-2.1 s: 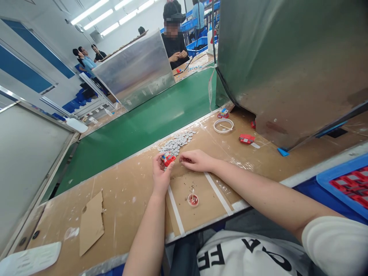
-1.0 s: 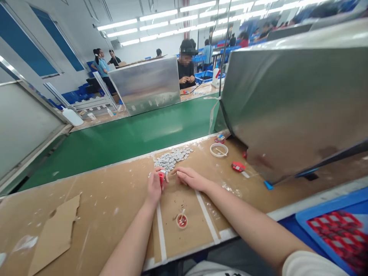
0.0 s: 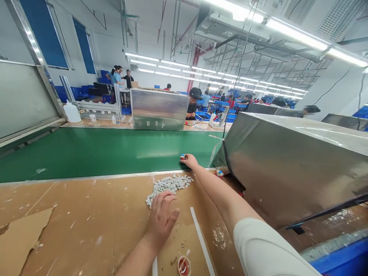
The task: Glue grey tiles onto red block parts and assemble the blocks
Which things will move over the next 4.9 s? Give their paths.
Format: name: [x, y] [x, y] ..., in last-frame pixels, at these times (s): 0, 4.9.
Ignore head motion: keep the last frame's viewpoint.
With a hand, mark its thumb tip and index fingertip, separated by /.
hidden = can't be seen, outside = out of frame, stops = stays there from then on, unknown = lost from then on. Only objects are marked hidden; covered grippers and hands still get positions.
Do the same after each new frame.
left hand: [174, 208]/[176, 199] outside
right hand: [180, 159]/[183, 158] [296, 170]/[293, 164]

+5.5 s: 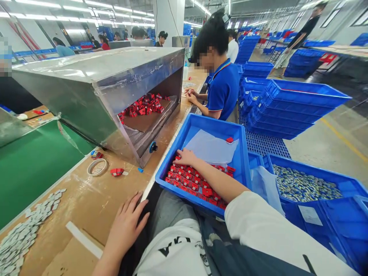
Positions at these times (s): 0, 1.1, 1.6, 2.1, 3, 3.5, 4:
handful of red block parts: [178, 159] [181, 155] [183, 153] [183, 153] [182, 157] [171, 131] [122, 121]
right hand: [172, 163]/[177, 154] [176, 161]/[182, 151] [178, 159]/[183, 149] [179, 159]/[182, 151] [179, 162]/[179, 154] [166, 137]/[168, 129] [117, 134]/[111, 128]

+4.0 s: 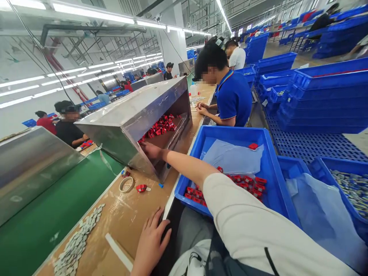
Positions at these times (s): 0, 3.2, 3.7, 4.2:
right hand: [140, 153]/[135, 149] [186, 195]/[190, 180] [191, 194]/[192, 180] [194, 191]/[190, 178]

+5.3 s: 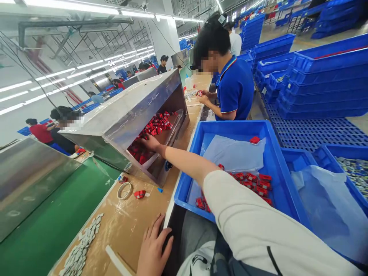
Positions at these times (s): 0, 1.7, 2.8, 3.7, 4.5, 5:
handful of red block parts: hidden [195, 196] [202, 194] [202, 195] [147, 141] hidden
left hand: [168, 236]/[170, 231] [168, 237]/[171, 232] [176, 247]/[173, 239] [169, 236]/[170, 230] [168, 236]/[170, 230] [170, 237]/[171, 231]
right hand: [139, 137]/[142, 136] [196, 204]/[188, 193] [202, 200]/[196, 197] [204, 207]/[197, 195] [143, 146]/[149, 138] [183, 144]/[183, 143]

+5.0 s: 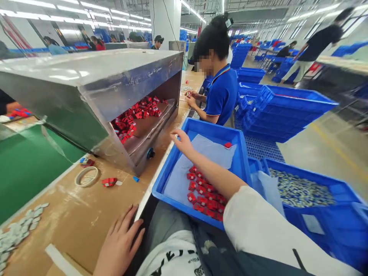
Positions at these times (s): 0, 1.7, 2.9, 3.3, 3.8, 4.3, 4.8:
handful of red block parts: [192, 173] [189, 165] [141, 119] hidden hidden hidden hidden
handful of red block parts: hidden hidden hidden hidden [191, 199] [191, 187] [192, 187]
right hand: [169, 135]/[168, 134] [187, 172]/[185, 166] [133, 118]/[132, 114] [183, 195]/[177, 176] [200, 215]/[182, 196] [187, 198]/[184, 177] [197, 202]/[183, 187]

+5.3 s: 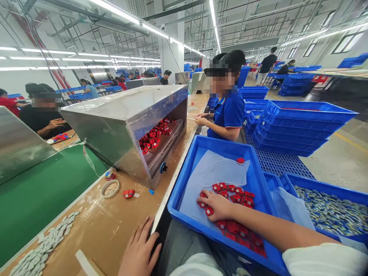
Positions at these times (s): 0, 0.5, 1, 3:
handful of red block parts: [205, 204] [202, 197] [200, 193] hidden
right hand: [211, 219]/[197, 202] [206, 207]/[195, 191] [203, 201]/[193, 189] [218, 176]/[215, 173]

